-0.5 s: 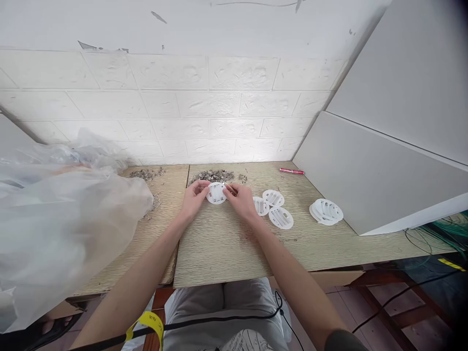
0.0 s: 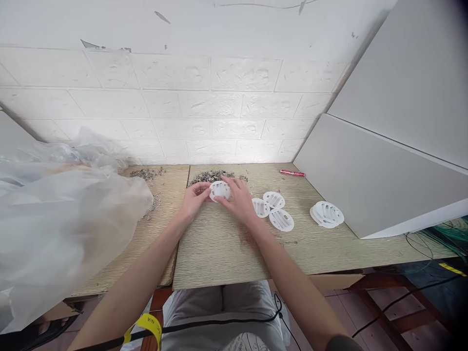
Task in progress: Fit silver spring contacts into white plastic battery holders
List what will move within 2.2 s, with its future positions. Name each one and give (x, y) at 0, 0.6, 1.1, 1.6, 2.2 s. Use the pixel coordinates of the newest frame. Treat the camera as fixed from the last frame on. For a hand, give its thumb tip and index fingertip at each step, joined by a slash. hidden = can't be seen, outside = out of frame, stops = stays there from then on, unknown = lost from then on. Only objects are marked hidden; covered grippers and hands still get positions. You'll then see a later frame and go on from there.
round white plastic battery holder: (220, 191) (306, 181) (328, 210) stops
round white plastic battery holder: (260, 208) (260, 208) (260, 208) (260, 208) (236, 211)
left hand: (215, 188)/(213, 186) (215, 194)/(216, 187) (215, 196)/(218, 191) (215, 195)/(218, 192) (215, 194)/(220, 195)
right hand: (217, 196)/(220, 179) (292, 185)/(302, 181) (319, 211)/(325, 213) (324, 202)/(324, 200) (233, 215)/(227, 215)

